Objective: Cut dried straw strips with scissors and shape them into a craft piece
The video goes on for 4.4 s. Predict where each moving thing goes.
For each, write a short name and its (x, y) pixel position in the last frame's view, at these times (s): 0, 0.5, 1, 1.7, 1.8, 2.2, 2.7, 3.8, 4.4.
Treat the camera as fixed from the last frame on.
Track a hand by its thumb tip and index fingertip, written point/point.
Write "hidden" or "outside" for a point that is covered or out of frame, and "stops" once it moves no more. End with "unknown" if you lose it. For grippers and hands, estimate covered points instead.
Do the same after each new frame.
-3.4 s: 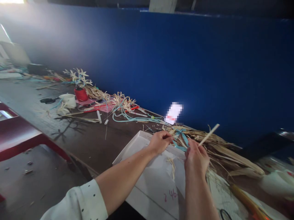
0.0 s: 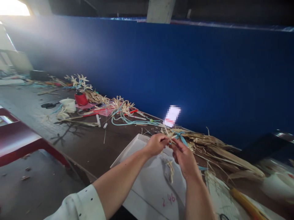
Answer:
flat pale straw strip: (169, 135) (166, 134) (171, 132) (168, 135) (167, 134) (168, 135) (166, 134) (185, 131) (198, 135)
small folded straw craft piece: (170, 140) (167, 141) (169, 138) (167, 140) (167, 140) (168, 140) (168, 140) (170, 137) (164, 147)
left hand: (170, 140)/(170, 145) (168, 140)/(167, 145) (168, 141)/(167, 145) (168, 139)/(170, 142) (168, 140)/(169, 142) (168, 139)/(169, 143) (167, 141)/(167, 145) (170, 140)/(169, 144) (166, 146)/(167, 151)
right hand: (172, 143)/(171, 138) (171, 143)/(169, 138) (177, 143)/(175, 137) (170, 142)/(169, 139) (170, 142)/(169, 139) (171, 142)/(169, 138) (171, 142)/(169, 138) (180, 140)/(180, 137) (187, 140)/(186, 139)

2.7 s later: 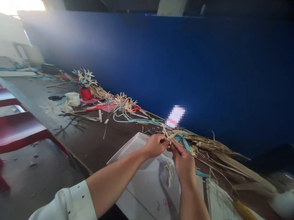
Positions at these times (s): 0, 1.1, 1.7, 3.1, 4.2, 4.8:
flat pale straw strip: (167, 134) (188, 134) (202, 138) (200, 138) (180, 135) (184, 134)
small folded straw craft piece: (169, 141) (170, 139) (164, 148) (160, 152) (169, 147) (171, 146)
left hand: (168, 142)/(167, 146) (170, 142)/(169, 146) (166, 147)/(167, 153) (157, 150)/(159, 151) (169, 148)/(167, 148) (173, 146)/(171, 148)
right hand: (172, 144)/(170, 139) (181, 142)/(181, 139) (189, 143)/(188, 142) (187, 143)/(186, 142) (173, 144)/(174, 145) (176, 142)/(174, 143)

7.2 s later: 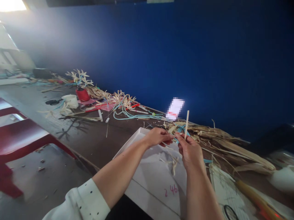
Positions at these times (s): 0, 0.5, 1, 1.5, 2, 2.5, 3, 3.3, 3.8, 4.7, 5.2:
flat pale straw strip: (187, 125) (177, 126) (168, 128) (167, 127) (167, 127) (167, 127) (173, 126) (191, 124) (170, 127) (171, 128) (202, 122)
small folded straw craft piece: (174, 137) (174, 138) (170, 134) (171, 134) (170, 133) (169, 133) (172, 130) (171, 130) (171, 133) (171, 134) (164, 145)
left hand: (175, 135)/(172, 139) (173, 137)/(172, 138) (169, 134)/(170, 134) (172, 133)/(170, 138) (171, 133)/(170, 138) (169, 133)/(167, 137) (170, 133)/(167, 138) (169, 132)/(167, 137) (170, 132)/(169, 137) (171, 133)/(168, 138) (162, 143)/(164, 146)

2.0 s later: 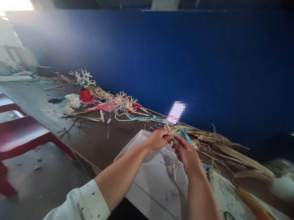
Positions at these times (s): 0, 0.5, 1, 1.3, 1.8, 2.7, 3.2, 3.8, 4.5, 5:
flat pale straw strip: (169, 130) (168, 130) (175, 129) (192, 128) (172, 131) (172, 131) (203, 127) (204, 128) (198, 126) (197, 126)
small folded straw craft piece: (172, 137) (171, 136) (173, 134) (172, 133) (172, 137) (172, 137) (165, 148) hidden hidden (173, 144)
left hand: (172, 137)/(171, 141) (171, 136)/(168, 140) (172, 137)/(169, 141) (171, 135)/(169, 140) (172, 136)/(170, 140) (172, 136)/(170, 141) (163, 146)/(165, 150) (166, 144)/(160, 146) (170, 156)/(171, 157) (171, 148)/(172, 147)
right hand: (174, 140)/(173, 136) (174, 139)/(173, 135) (179, 138)/(179, 134) (187, 137)/(190, 133) (175, 139)/(174, 135) (176, 138)/(175, 134) (198, 138)/(202, 134) (198, 138)/(201, 134) (194, 137)/(196, 133) (192, 136)/(194, 133)

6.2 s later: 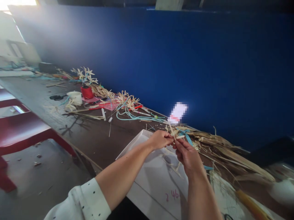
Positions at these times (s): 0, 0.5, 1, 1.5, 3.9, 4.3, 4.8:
flat pale straw strip: (173, 132) (172, 131) (171, 131) (195, 129) (193, 130) (204, 130) (207, 130)
small folded straw craft piece: (174, 139) (174, 138) (175, 137) (174, 133) (174, 135) (171, 145) hidden
left hand: (174, 140)/(174, 142) (174, 139)/(176, 142) (173, 140)/(171, 144) (171, 138)/(170, 141) (171, 140)/(170, 142) (172, 150)/(169, 150) (177, 166)/(178, 166)
right hand: (175, 141)/(173, 139) (176, 140)/(174, 139) (177, 140)/(176, 136) (191, 139)/(192, 135) (192, 139)/(194, 136) (199, 139)/(201, 136) (200, 139)/(202, 135)

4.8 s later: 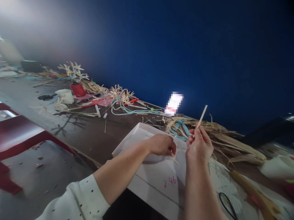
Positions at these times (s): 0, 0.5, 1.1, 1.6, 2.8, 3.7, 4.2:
flat pale straw strip: (202, 117) (201, 118) (168, 121) (170, 122) (167, 121) (170, 120) (186, 116)
small folded straw craft piece: hidden hidden (169, 128) (170, 128) (173, 129) (171, 124) (174, 124)
left hand: (174, 155)/(175, 154) (173, 153)/(173, 153) (170, 128)/(169, 127) (171, 127)/(170, 130) (174, 127)/(171, 135) (171, 127)/(172, 133) (169, 126)/(170, 132)
right hand: (195, 127)/(198, 123) (195, 126)/(196, 123) (171, 130)/(170, 126) (172, 129)/(171, 126) (172, 130)/(170, 131) (175, 130)/(174, 123) (185, 128)/(186, 124)

